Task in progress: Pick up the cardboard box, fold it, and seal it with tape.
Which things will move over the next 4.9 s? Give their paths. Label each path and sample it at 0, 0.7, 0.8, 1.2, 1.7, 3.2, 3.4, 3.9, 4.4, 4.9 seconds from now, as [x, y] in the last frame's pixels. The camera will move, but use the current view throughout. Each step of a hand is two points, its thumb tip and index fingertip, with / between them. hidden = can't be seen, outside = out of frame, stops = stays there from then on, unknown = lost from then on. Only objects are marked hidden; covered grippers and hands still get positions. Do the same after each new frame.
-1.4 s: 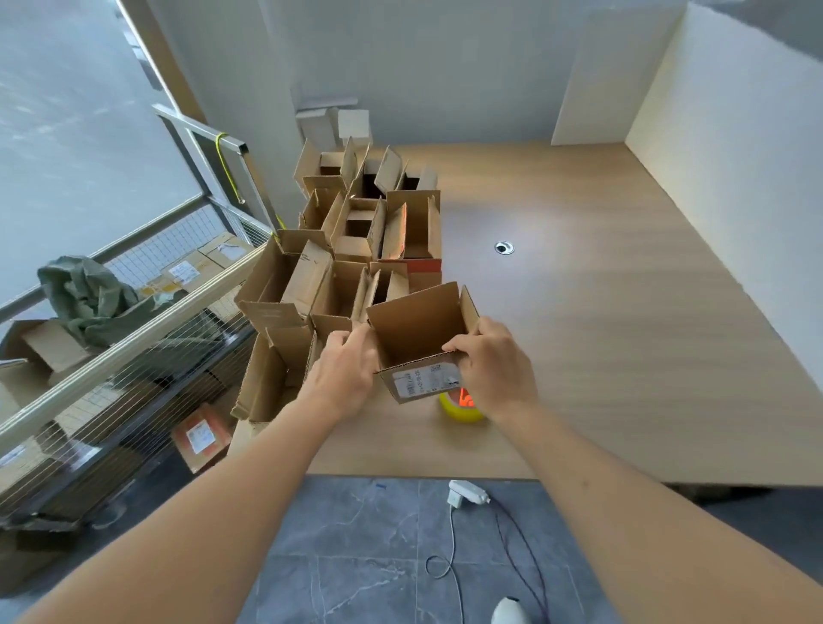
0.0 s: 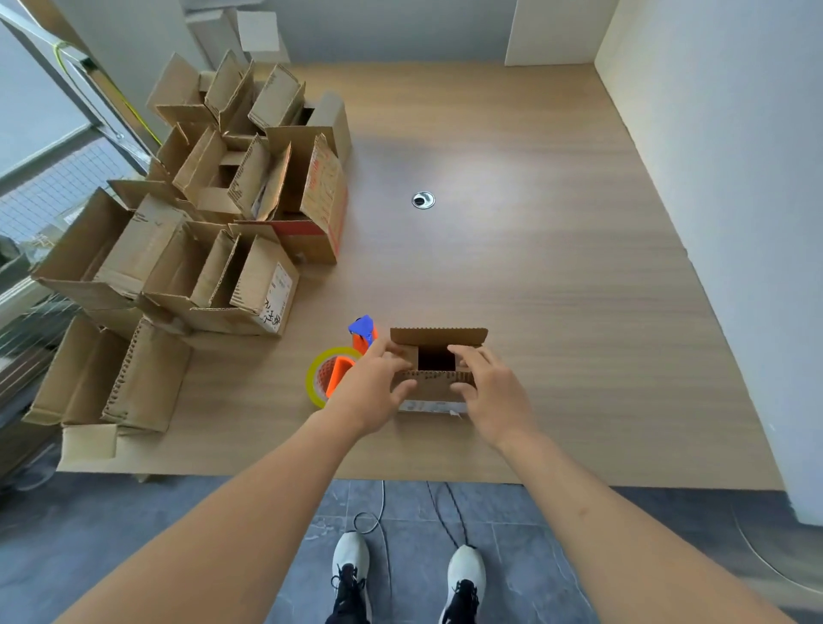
small cardboard box with white label: [435, 373] [419, 369] [419, 367] [415, 368] [385, 380] [402, 377] [402, 377] [402, 377] [402, 377] [389, 374]
blue and orange tape dispenser with yellow roll: [343, 365] [347, 359] [349, 359] [344, 362] [341, 338] [358, 367] [339, 363] [347, 360] [347, 362] [353, 359]
left hand: [414, 382]/[411, 364] [356, 378]/[343, 364] [366, 382]/[345, 359] [366, 380]/[341, 323] [330, 370]/[344, 302] [362, 381]/[388, 346] [344, 376]/[368, 340] [353, 373]/[384, 338] [353, 376]/[386, 342] [364, 357]/[394, 331]
right hand: [457, 384]/[451, 345] [443, 375]/[452, 353] [442, 374]/[450, 352] [440, 373]/[453, 345] [405, 384]/[428, 345] [425, 371]/[415, 368] [449, 365]/[444, 365] [454, 366]/[450, 363] [439, 363]/[445, 354] [426, 341]/[412, 346]

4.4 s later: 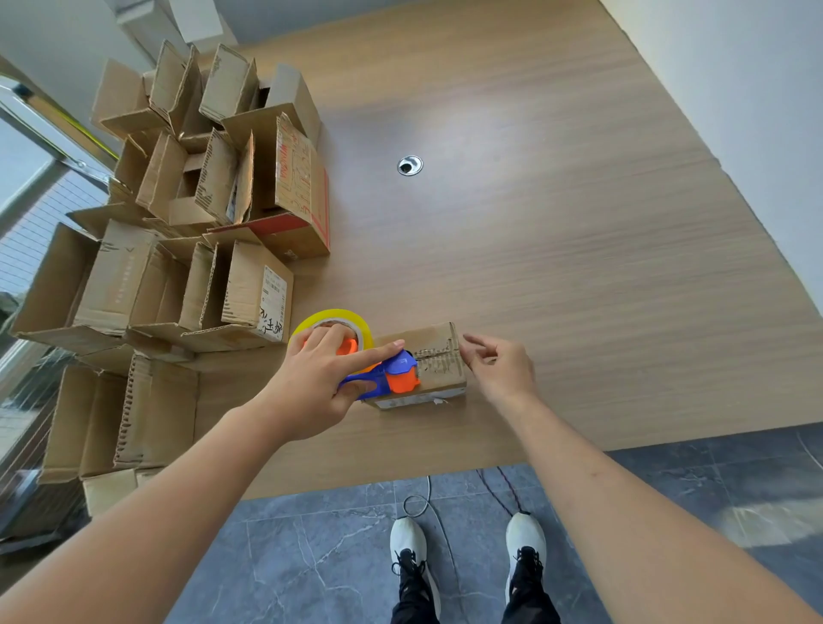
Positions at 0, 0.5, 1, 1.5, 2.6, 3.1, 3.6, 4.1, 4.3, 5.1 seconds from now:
small cardboard box with white label: [423, 365] [405, 369] [396, 367] [398, 350] [398, 352] [402, 349] [403, 339] stops
blue and orange tape dispenser with yellow roll: [359, 362] [361, 358] [292, 389] [303, 400] [294, 417] [293, 432] [291, 391] [310, 388] [323, 395] [333, 430]
left hand: [367, 376]/[396, 333] [373, 356]/[402, 320] [302, 363]/[329, 351] [320, 374]/[341, 350] [304, 384]/[324, 361] [309, 389]/[330, 376] [292, 399]/[294, 342] [313, 410]/[322, 345] [326, 414]/[338, 352] [336, 414]/[351, 371]
right hand: [459, 343]/[465, 332] [440, 323]/[427, 331] [434, 320]/[429, 329] [374, 352]/[405, 316] [368, 355]/[396, 307] [367, 361]/[394, 310] [400, 388]/[370, 329] [352, 355]/[347, 346] [364, 361]/[362, 357] [464, 358]/[462, 360]

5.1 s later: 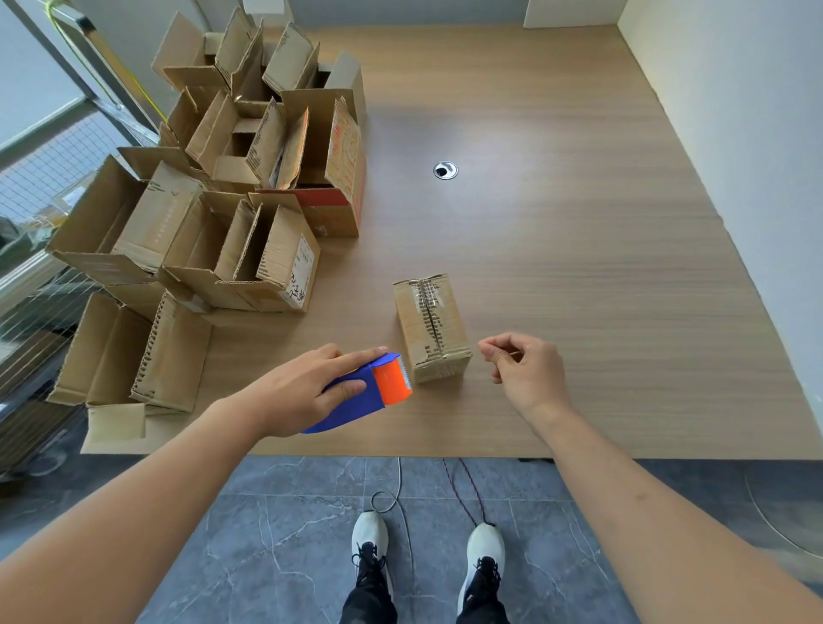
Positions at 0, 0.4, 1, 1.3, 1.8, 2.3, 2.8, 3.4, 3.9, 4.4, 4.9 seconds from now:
small cardboard box with white label: [432, 328] [432, 328] [425, 321] [423, 320] [422, 318] [422, 319] [435, 315] [419, 306] [398, 305] stops
blue and orange tape dispenser with yellow roll: [359, 391] [369, 389] [364, 390] [352, 390] [346, 396] [347, 390] [327, 348] [314, 328] [320, 335] [335, 340] [349, 363]
left hand: [363, 378]/[384, 340] [372, 373]/[392, 338] [364, 378]/[383, 345] [349, 374]/[367, 345] [359, 369]/[369, 355] [364, 355]/[350, 371] [329, 345]/[326, 297] [314, 351]/[325, 303] [320, 363]/[334, 316] [328, 370]/[352, 323] [344, 378]/[369, 325]
right hand: [484, 348]/[483, 350] [475, 346]/[471, 346] [422, 363]/[416, 323] [424, 361]/[415, 323] [406, 359]/[410, 321] [407, 367]/[410, 324] [452, 361]/[420, 301] [398, 347]/[402, 324] [369, 332]/[364, 327] [372, 334]/[375, 335] [390, 344]/[391, 347]

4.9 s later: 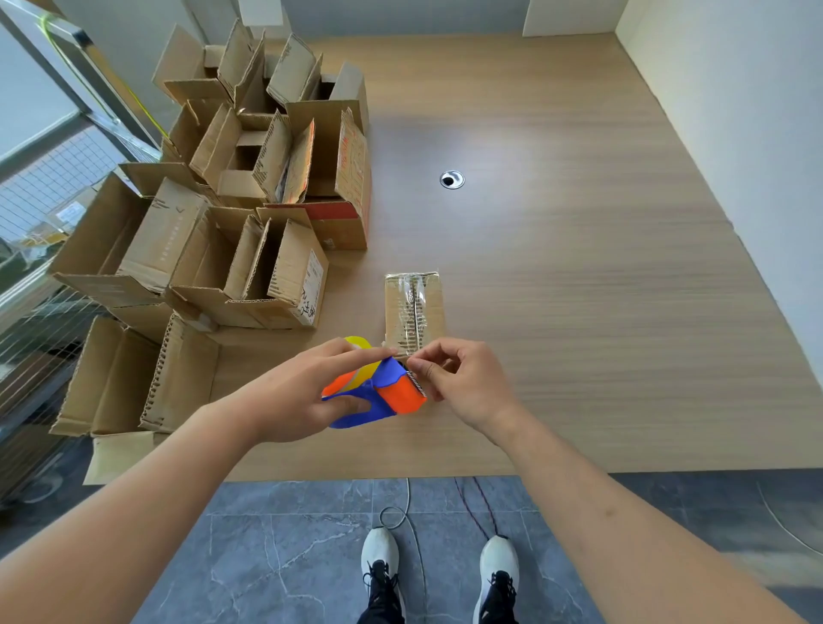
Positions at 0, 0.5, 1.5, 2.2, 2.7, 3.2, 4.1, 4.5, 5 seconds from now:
blue and orange tape dispenser with yellow roll: [372, 385] [344, 382] [341, 378] [340, 376] [322, 381] [333, 384] [327, 360] [323, 353] [332, 361]
left hand: [365, 400]/[391, 344] [339, 380]/[366, 331] [344, 364]/[365, 326] [344, 364]/[365, 326] [317, 371]/[338, 334] [344, 355]/[354, 356] [321, 334]/[331, 309] [316, 330]/[328, 298] [331, 351]/[337, 310]
right hand: [412, 363]/[414, 366] [456, 351]/[456, 355] [454, 347]/[453, 351] [403, 358]/[406, 318] [405, 358]/[405, 320] [394, 357]/[403, 321] [390, 360]/[401, 332] [383, 355]/[404, 332] [394, 360]/[408, 336]

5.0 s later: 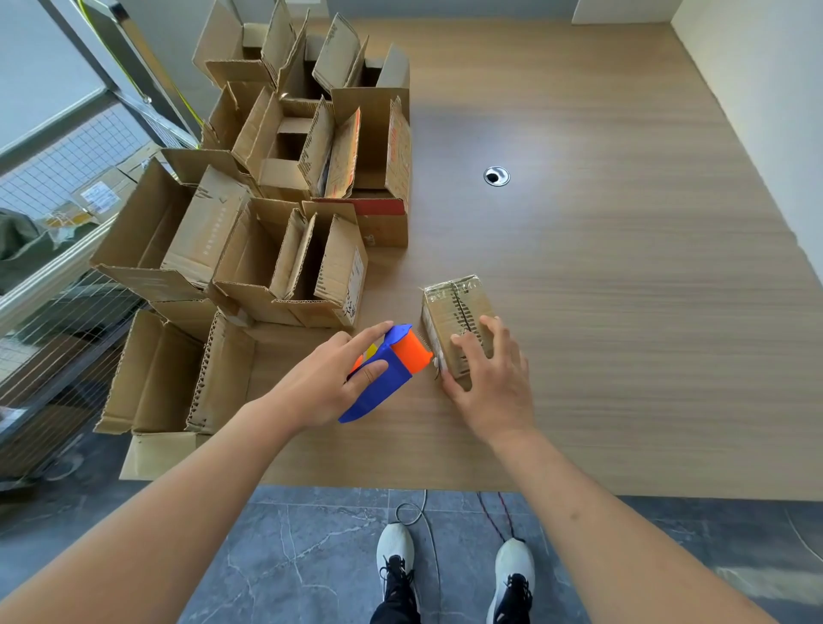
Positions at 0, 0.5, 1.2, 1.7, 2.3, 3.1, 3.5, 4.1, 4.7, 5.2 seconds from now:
small cardboard box with white label: [460, 328] [461, 331] [457, 341] [463, 343] [469, 339] [492, 337] [504, 347] [506, 338] [495, 331] [486, 316]
blue and orange tape dispenser with yellow roll: [382, 369] [375, 376] [361, 384] [341, 386] stops
left hand: [384, 359]/[390, 315] [379, 379]/[383, 329] [387, 394]/[376, 339] [447, 400]/[449, 359] [454, 394]/[452, 365] [461, 378]/[494, 348] [476, 342]/[490, 315] [481, 355]/[490, 327] [467, 366]/[476, 343] [467, 360]/[473, 331]
right hand: [445, 369]/[460, 345] [443, 366]/[461, 343] [452, 394]/[451, 344] [464, 400]/[472, 347] [496, 388]/[491, 352] [487, 386]/[533, 322] [521, 383]/[527, 311] [536, 366]/[521, 299] [486, 389]/[500, 330] [521, 364]/[521, 320]

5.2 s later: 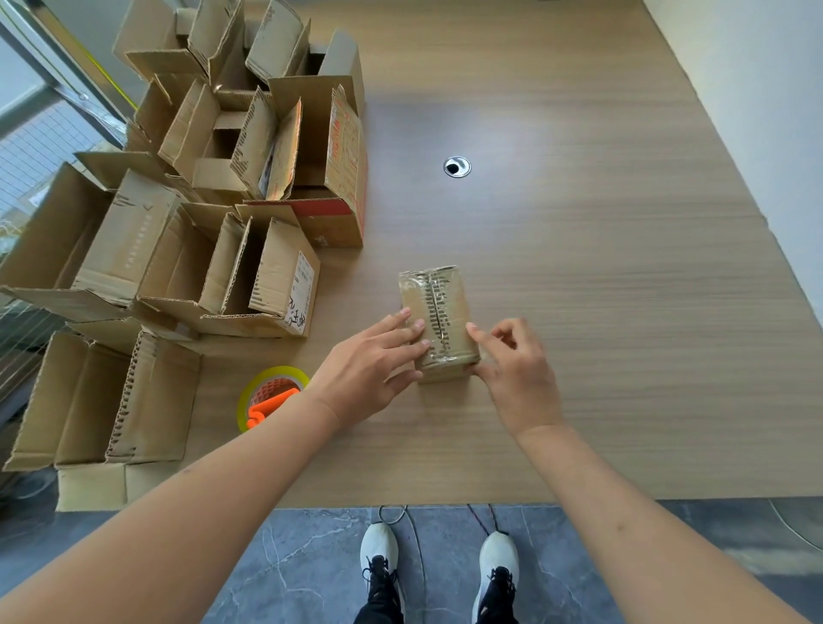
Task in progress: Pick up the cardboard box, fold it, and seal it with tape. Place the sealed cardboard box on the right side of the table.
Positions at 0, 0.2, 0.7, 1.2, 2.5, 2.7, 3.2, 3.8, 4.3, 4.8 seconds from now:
small cardboard box with white label: [437, 322] [438, 323] [438, 322] [431, 313] [736, 262] outside outside outside [787, 129] [750, 139]
left hand: [415, 370]/[421, 340] [420, 377]/[419, 343] [407, 385]/[420, 343] [381, 354]/[416, 320] [573, 242]/[565, 140] [783, 248]/[748, 127] outside outside/[817, 31] [739, 125]/[718, 103] [705, 149]/[689, 132]
right hand: [475, 371]/[473, 325] [478, 369]/[481, 326] [447, 376]/[480, 299] [412, 371]/[446, 306] [688, 280]/[805, 162] outside outside outside [767, 132]/[791, 102] [728, 148]/[753, 124]

